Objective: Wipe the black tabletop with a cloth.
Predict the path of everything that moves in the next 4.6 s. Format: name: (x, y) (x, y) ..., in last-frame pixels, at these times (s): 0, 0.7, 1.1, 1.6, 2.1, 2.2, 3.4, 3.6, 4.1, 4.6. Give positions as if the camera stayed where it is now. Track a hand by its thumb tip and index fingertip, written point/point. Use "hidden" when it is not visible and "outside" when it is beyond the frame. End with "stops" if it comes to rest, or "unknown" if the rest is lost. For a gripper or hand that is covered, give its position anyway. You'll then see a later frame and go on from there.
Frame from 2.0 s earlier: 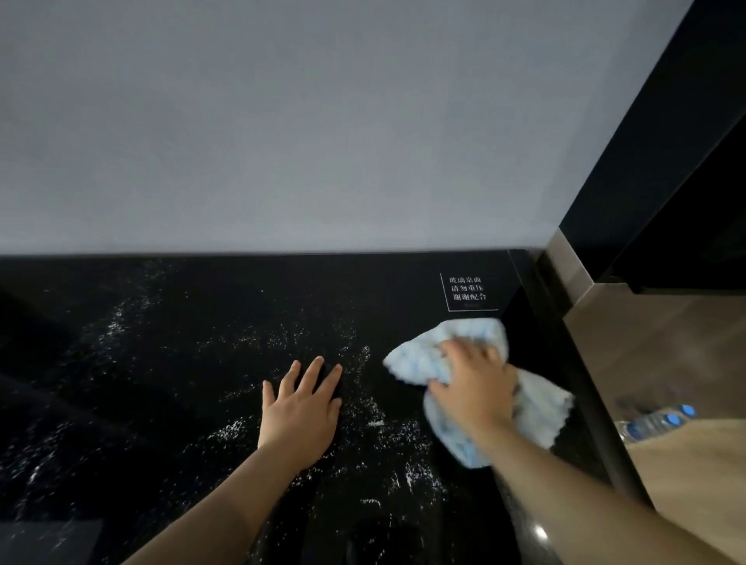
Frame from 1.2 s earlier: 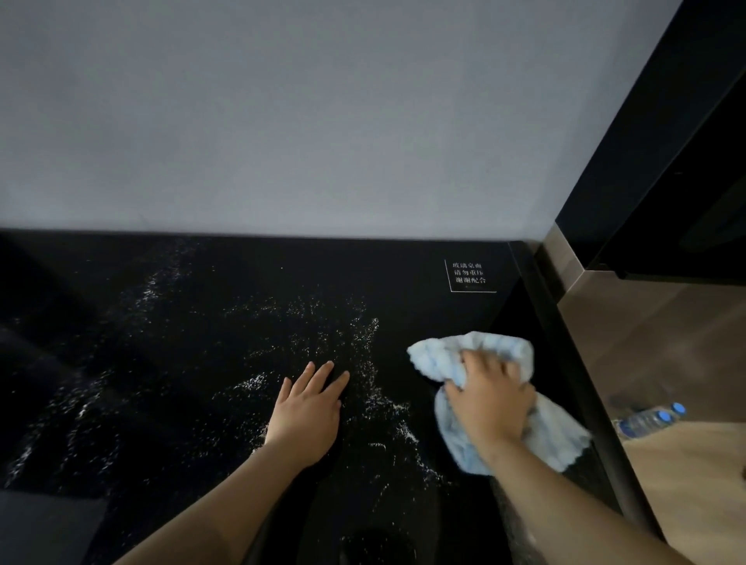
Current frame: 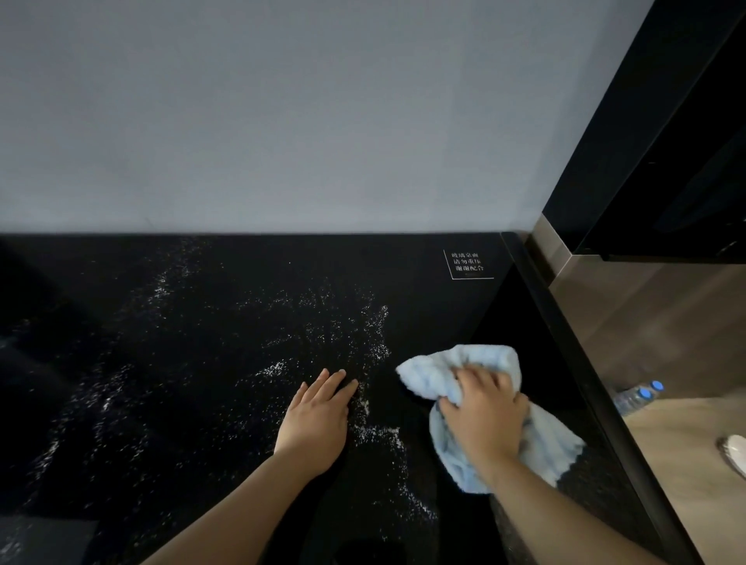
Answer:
light blue cloth: (485, 415) (453, 462) (461, 525) outside (484, 532) (491, 538) (439, 386) (475, 354) (450, 321) (412, 317)
left hand: (344, 395)/(354, 365) (342, 439)/(352, 404) (344, 497)/(352, 450) (327, 541)/(349, 492) (294, 486)/(313, 438) (288, 471)/(306, 424) (309, 364)/(308, 337) (312, 358)/(310, 335) (302, 338)/(296, 317) (307, 312)/(297, 292)
right hand: (445, 406)/(452, 394) (415, 436)/(419, 423) (413, 491)/(416, 463) (397, 555)/(410, 532) (444, 488)/(470, 467) (445, 487)/(485, 467) (414, 369)/(404, 341) (440, 345)/(447, 318) (414, 316)/(426, 289) (381, 315)/(380, 290)

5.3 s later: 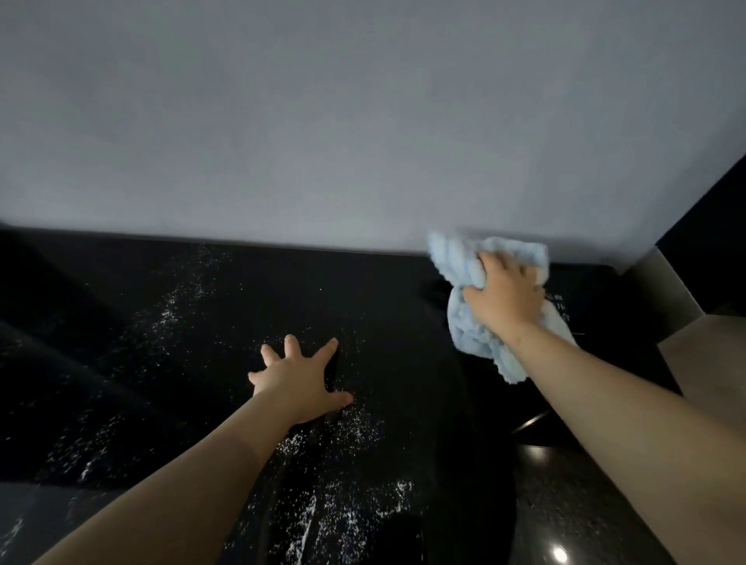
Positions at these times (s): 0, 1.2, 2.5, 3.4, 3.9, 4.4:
light blue cloth: (499, 299) (442, 362) (417, 526) outside outside outside
left hand: (353, 395)/(334, 332) (345, 400)/(329, 337) (290, 484)/(308, 436) (249, 551)/(279, 503) outside/(271, 518) outside/(267, 544)
right hand: (467, 289)/(475, 260) (416, 365)/(390, 352) (362, 546)/(366, 492) outside/(321, 534) outside outside

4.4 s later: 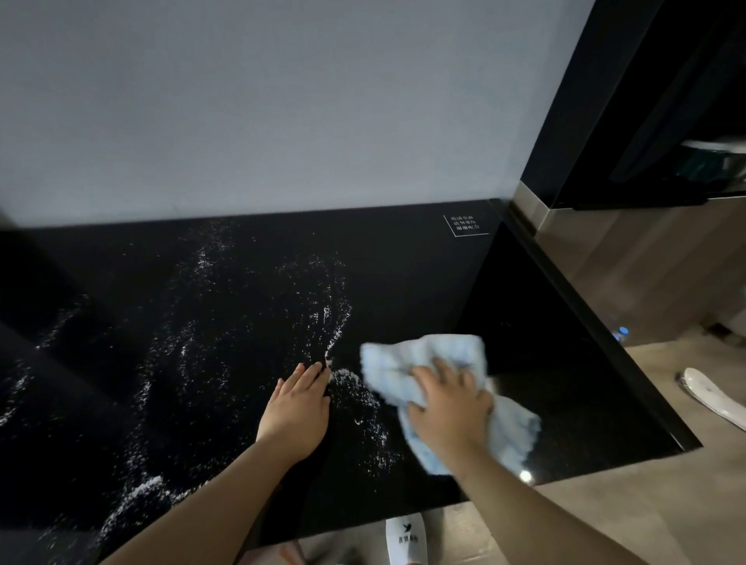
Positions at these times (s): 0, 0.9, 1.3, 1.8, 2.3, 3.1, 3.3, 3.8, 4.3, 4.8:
light blue cloth: (449, 401) (491, 446) (568, 396) (543, 343) (505, 348) (514, 354) (417, 367) (416, 373) (399, 379) (551, 338)
left hand: (326, 387)/(326, 356) (338, 442)/(334, 405) (342, 430)/(330, 398) (322, 386)/(304, 358) (312, 386)/(305, 359) (310, 384)/(309, 360) (312, 388)/(309, 361) (305, 380)/(307, 362) (329, 362)/(329, 333) (406, 329)/(403, 304)
right hand: (405, 417)/(413, 387) (450, 450)/(454, 421) (543, 385)/(553, 368) (506, 318)/(524, 319) (474, 332)/(484, 316) (475, 345)/(486, 329) (404, 354)/(389, 352) (391, 387)/(386, 361) (384, 362)/(371, 354) (529, 325)/(531, 302)

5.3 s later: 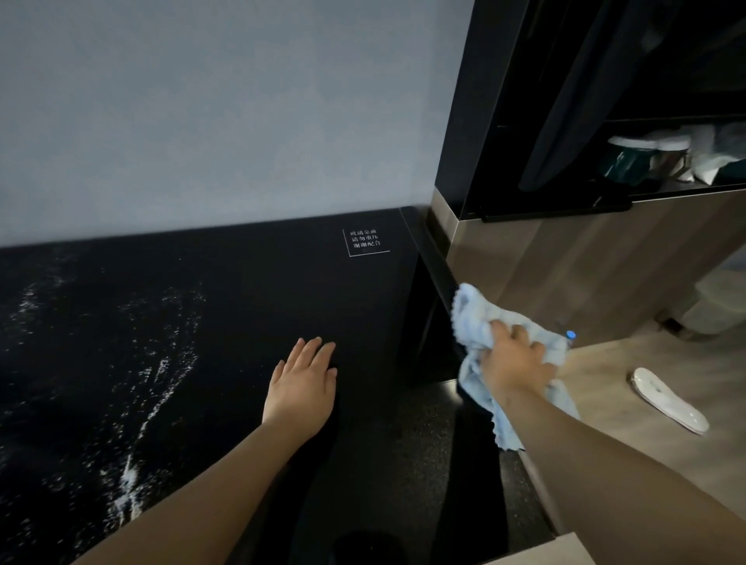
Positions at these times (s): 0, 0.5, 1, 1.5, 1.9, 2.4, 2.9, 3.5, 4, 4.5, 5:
light blue cloth: (509, 359) (461, 332) (389, 296) (263, 377) (300, 472) (315, 526) outside (266, 511) (214, 503) (194, 452) (323, 376)
left hand: (334, 362)/(330, 333) (289, 359)/(281, 328) (188, 390)/(175, 360) (107, 427)/(111, 392) (64, 493)/(84, 445) outside/(47, 521) outside/(53, 559) outside/(29, 524) (61, 480)/(79, 431) (61, 462)/(93, 431) (65, 444)/(78, 405)
right hand: (479, 350)/(495, 324) (427, 320)/(438, 291) (348, 294)/(357, 271) (227, 388)/(221, 353) (269, 450)/(285, 426) (274, 521)/(294, 478) outside/(246, 532) (236, 493)/(251, 468) (213, 481)/(226, 452) (167, 460)/(167, 428) (276, 368)/(307, 339)

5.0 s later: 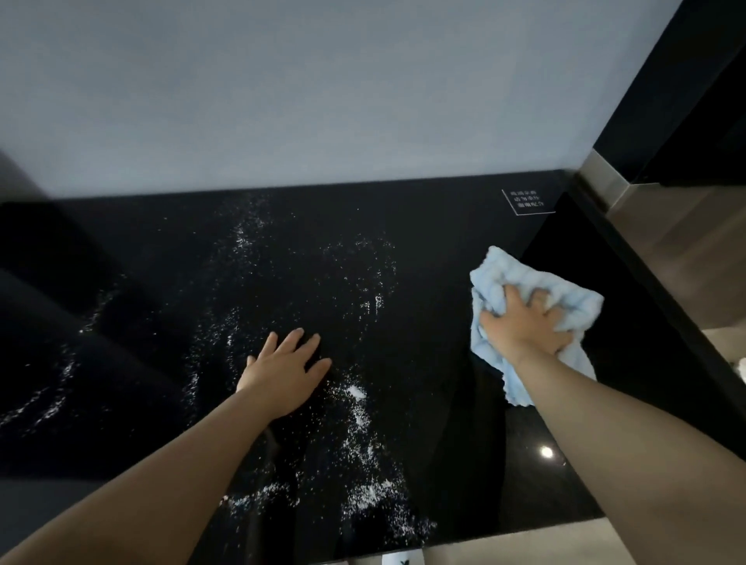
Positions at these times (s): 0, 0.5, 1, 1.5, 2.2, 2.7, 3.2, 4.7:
light blue cloth: (532, 322) (532, 339) (573, 394) (553, 417) (485, 424) (610, 407) (443, 297) (425, 201)
left hand: (326, 357)/(316, 329) (318, 356)/(316, 328) (328, 373)/(324, 344) (327, 384)/(325, 350) (327, 386)/(327, 353) (326, 359)/(326, 334) (309, 329)/(310, 312) (321, 311)/(292, 257)
right hand: (485, 312)/(506, 288) (481, 321)/(501, 307) (527, 371)/(547, 348) (502, 400)/(522, 372) (444, 420)/(452, 392) (565, 374)/(607, 367) (471, 291)/(477, 280) (391, 202)/(403, 189)

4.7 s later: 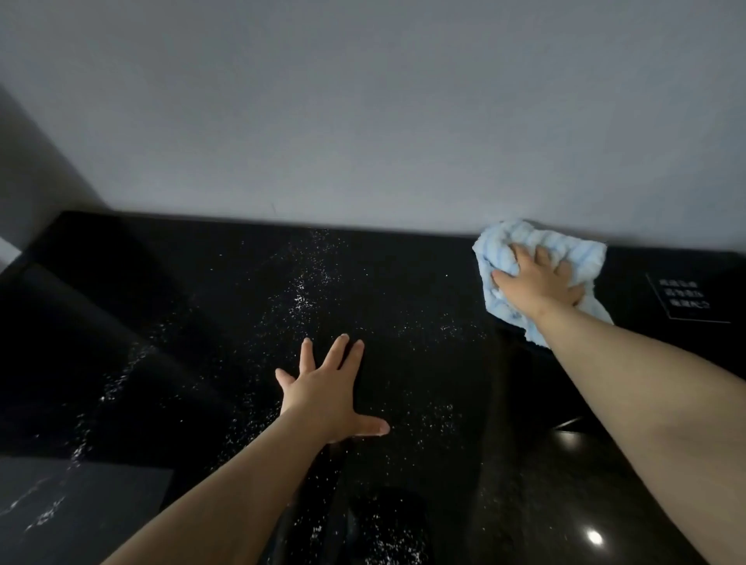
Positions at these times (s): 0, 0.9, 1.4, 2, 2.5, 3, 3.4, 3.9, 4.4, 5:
light blue cloth: (540, 278) (508, 285) (520, 272) (483, 277) (458, 325) (464, 457) (466, 488) (520, 427) (524, 517) (510, 516)
left hand: (387, 425)/(358, 334) (390, 424)/(359, 331) (390, 422)/(359, 331) (390, 423)/(358, 329) (389, 423)/(361, 332) (351, 426)/(353, 377) (349, 446)/(351, 395) (357, 444)/(352, 395) (367, 459)/(356, 408) outside/(351, 513)
right hand: (492, 274)/(508, 255) (450, 283)/(472, 267) (475, 266)/(490, 244) (509, 243)/(585, 216) (437, 314)/(431, 316) (445, 457)/(431, 454) (433, 483)/(427, 489) (478, 431)/(469, 391) (503, 504)/(494, 508) (477, 503)/(461, 468)

